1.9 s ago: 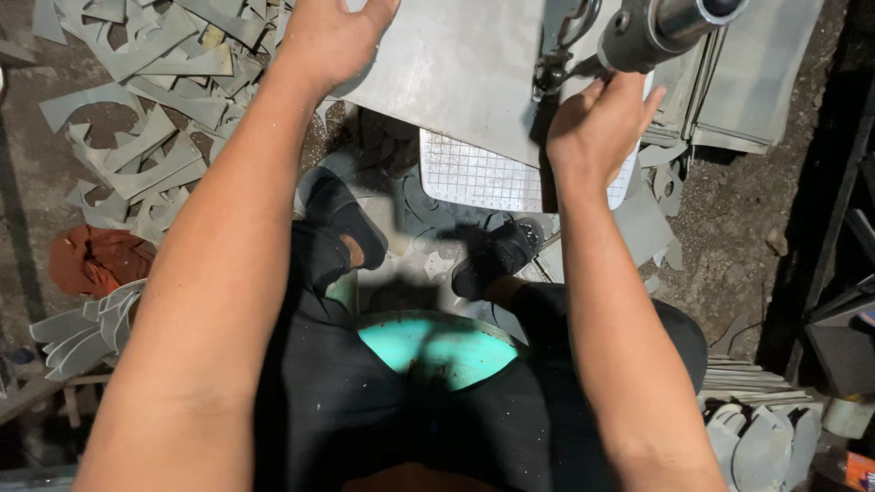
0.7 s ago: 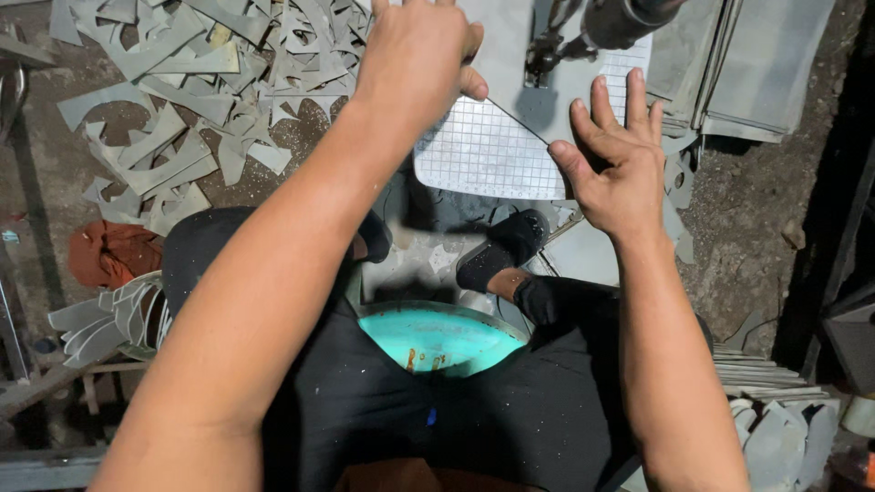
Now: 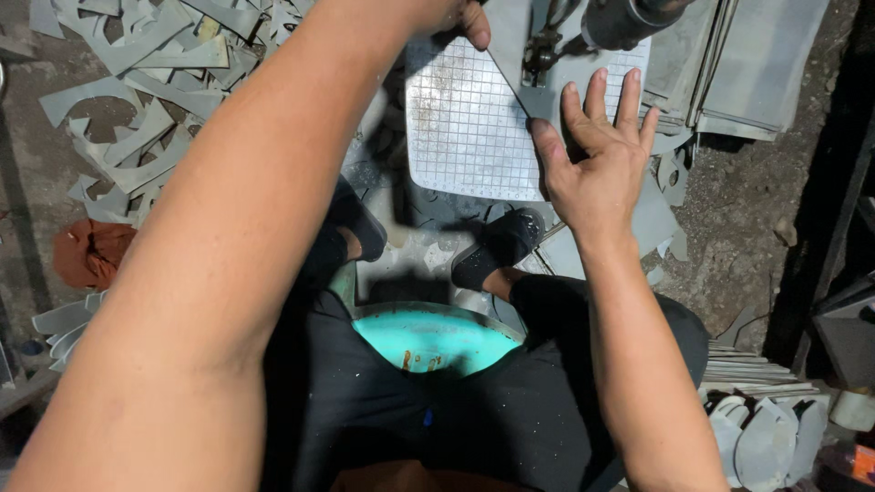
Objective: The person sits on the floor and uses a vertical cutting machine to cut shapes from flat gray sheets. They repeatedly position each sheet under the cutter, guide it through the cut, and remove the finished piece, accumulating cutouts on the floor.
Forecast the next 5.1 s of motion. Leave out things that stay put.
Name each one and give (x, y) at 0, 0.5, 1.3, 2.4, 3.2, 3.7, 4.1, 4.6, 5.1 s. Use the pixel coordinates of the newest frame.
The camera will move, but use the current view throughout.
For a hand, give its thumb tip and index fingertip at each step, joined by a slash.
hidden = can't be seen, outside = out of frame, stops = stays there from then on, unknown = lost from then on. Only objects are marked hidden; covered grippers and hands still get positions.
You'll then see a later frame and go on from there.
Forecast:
flat gray sheet: (540, 61) (592, 41) (608, 2) (706, 16) (718, 47) (741, 14) outside (517, 38) outside
left hand: (480, 39)/(461, 32) (489, 8)/outside outside (523, 129)/(505, 66) (519, 88)/(509, 10) (515, 74)/outside (508, 2)/outside (493, 205)/(495, 121) (337, 15)/outside
right hand: (536, 129)/(563, 92) (538, 106)/(577, 72) (589, 111)/(625, 27) (551, 100)/(621, 29) (563, 76)/(621, 14) (577, 60)/outside (665, 3)/outside (579, 258)/(585, 246) (567, 151)/(553, 129)

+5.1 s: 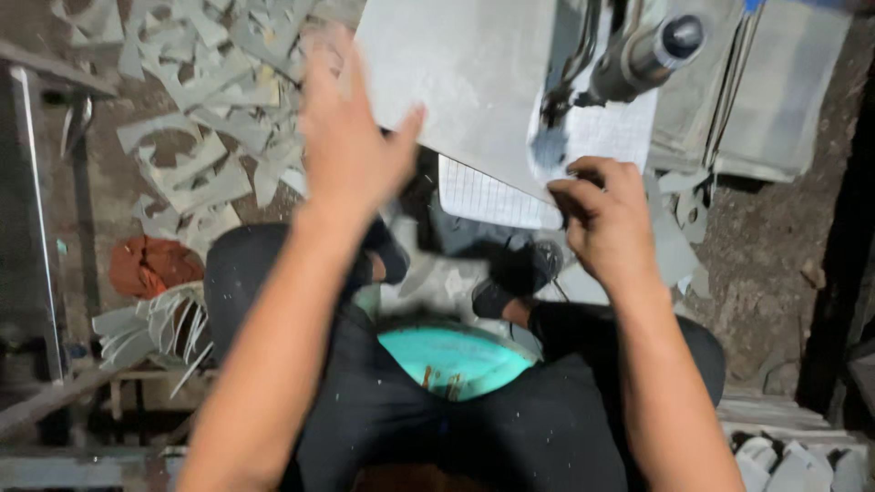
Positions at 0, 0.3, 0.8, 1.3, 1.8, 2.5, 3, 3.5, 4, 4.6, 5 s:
flat gray sheet: (458, 75) (452, 113) (461, 103) (469, 101) (465, 96) (458, 94) (440, 92) (429, 116) (432, 116) (441, 120) (483, 227)
left hand: (410, 111)/(342, 46) (422, 150)/(382, 118) (435, 129)/(391, 87) (439, 98)/(406, 50) (441, 85)/(416, 48) (439, 81)/(410, 47) (427, 124)/(386, 102) (425, 163)/(398, 148) (427, 160)/(394, 152) (431, 181)/(423, 175) (563, 388)/(557, 382)
right hand: (564, 202)/(554, 186) (564, 208)/(577, 189) (574, 199)/(585, 182) (569, 191)/(582, 180) (571, 177)/(583, 171) (578, 160)/(596, 148) (584, 132)/(609, 113) (605, 95)/(609, 86) (591, 80)/(620, 46) (675, 36)/(703, 26) (534, 215)/(548, 178)

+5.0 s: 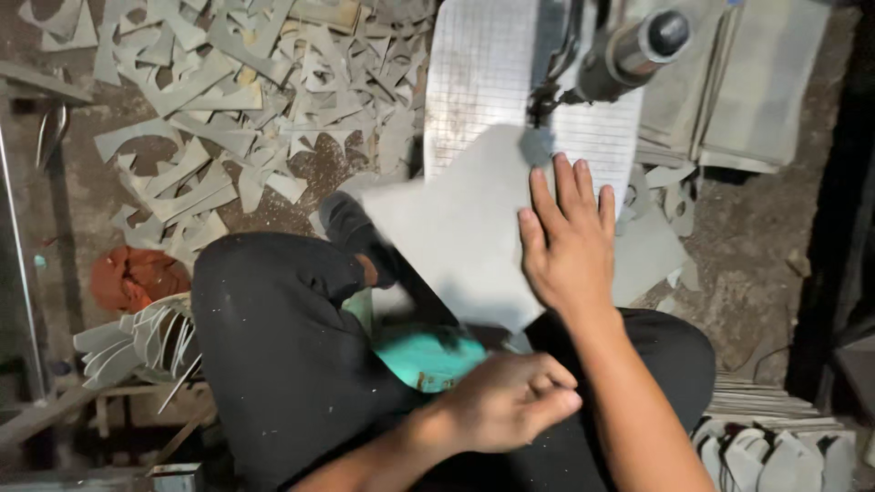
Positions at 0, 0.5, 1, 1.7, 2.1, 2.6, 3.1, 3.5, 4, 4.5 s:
flat gray sheet: (472, 225) (519, 232) (520, 230) (522, 212) (524, 197) (530, 181) (539, 160) (546, 147) (530, 136) (534, 126)
left hand: (563, 390)/(556, 383) (496, 241)/(493, 175) (493, 226)/(493, 167) (483, 199)/(496, 147) (490, 188)/(502, 132) (496, 160)/(509, 106) (501, 150)/(507, 88) (511, 145)/(501, 84) (498, 130)/(508, 68) (508, 112)/(506, 53)
right hand: (524, 211)/(536, 171) (555, 201)/(553, 170) (557, 191)/(553, 161) (559, 164)/(557, 136) (566, 146)/(567, 114) (578, 129)/(577, 102) (590, 105)/(582, 94) (561, 155)/(575, 119) (565, 135)/(569, 103) (569, 114)/(572, 80)

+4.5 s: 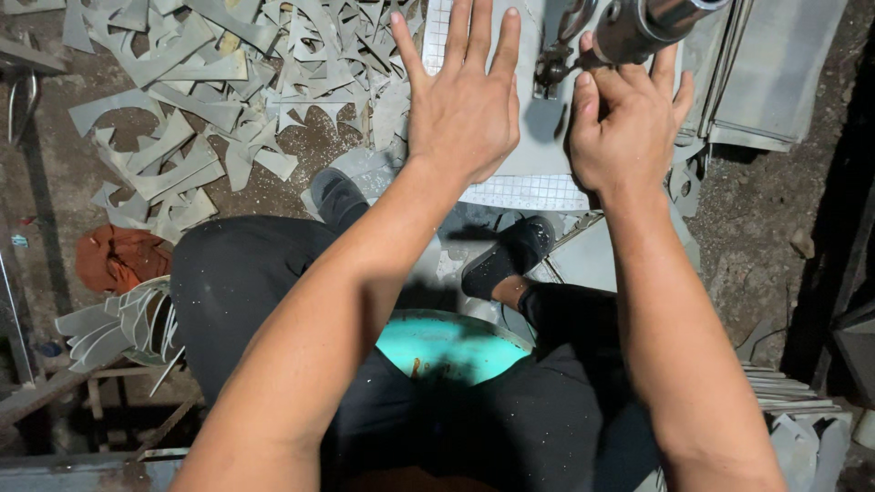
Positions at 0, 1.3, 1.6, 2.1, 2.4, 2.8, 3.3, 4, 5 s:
flat gray sheet: (540, 96) (533, 59) (510, 42) (487, 37) (476, 32) (460, 27) (429, 10) (406, 61) (417, 59)
left hand: (512, 79)/(510, 10) (514, 44)/outside (489, 133)/(505, 6) (496, 129)/outside (502, 129)/outside (514, 128)/(459, 4) (515, 137)/(447, 89) (495, 153)/(503, 99) (507, 129)/(510, 76)
right hand: (579, 82)/(584, 42) (598, 23)/(603, 1) (588, 7)/outside outside unknown

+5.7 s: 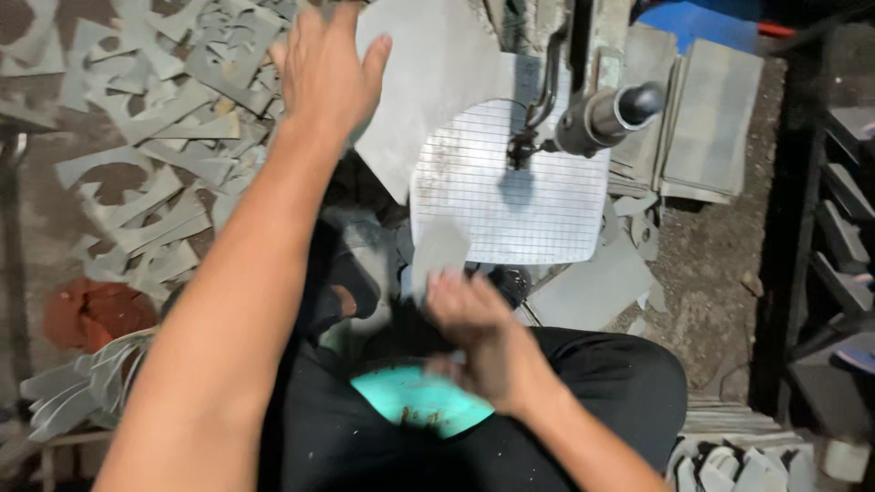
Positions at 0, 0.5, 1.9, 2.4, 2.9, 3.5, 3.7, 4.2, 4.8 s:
flat gray sheet: (424, 75) (600, 129) (557, 164) (555, 159) (563, 149) (565, 143) (578, 138) (580, 160) (581, 164)
left hand: (384, 39)/outside (470, 7)/outside (485, 228)/(483, 213) (491, 215)/(485, 204) (494, 199)/(488, 187) (490, 185)/(489, 164) (486, 169)/(482, 139) (500, 197)/(472, 142) (497, 166)/(479, 112)
right hand: (434, 369)/(433, 288) (606, 146)/(610, 82) (540, 175)/(541, 138) (542, 162)/(540, 128) (546, 150)/(543, 116) (553, 151)/(557, 102) (558, 153)/(565, 120) (546, 166)/(576, 126) (558, 155)/(584, 123)

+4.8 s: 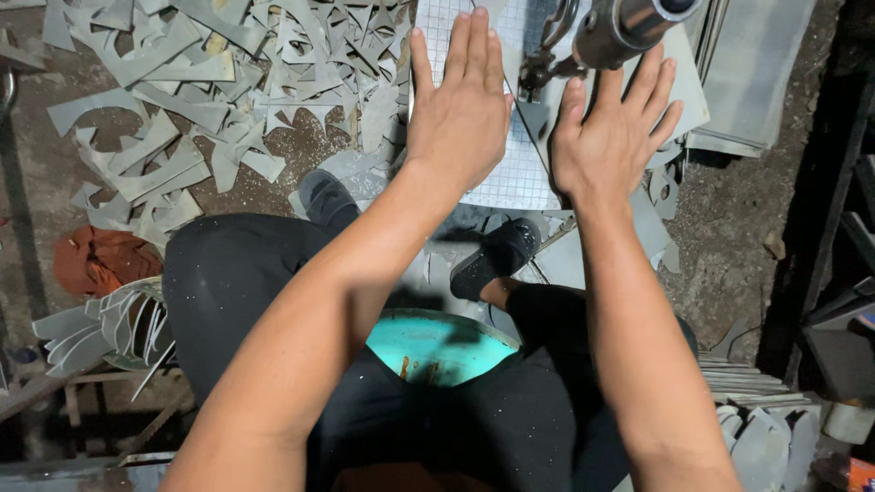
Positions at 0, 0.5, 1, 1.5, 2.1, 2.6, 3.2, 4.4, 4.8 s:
flat gray sheet: (602, 96) (605, 72) (638, 66) (510, 189) (499, 194) (491, 189) (496, 184) (509, 154) (513, 138)
left hand: (506, 99)/(488, 33) (495, 73)/(484, 10) (437, 5)/outside (503, 215)/(482, 140) (497, 210)/(466, 127) (495, 200)/(463, 116) (503, 188)/(469, 105) (531, 147)/(482, 49) (515, 127)/(485, 25)
right hand: (576, 86)/(608, 48) (578, 76)/(598, 36) (586, 76)/(626, 36) (515, 207)/(543, 167) (520, 205)/(519, 165) (505, 200)/(509, 160) (514, 189)/(515, 150) (555, 137)/(560, 94) (565, 134)/(565, 77)

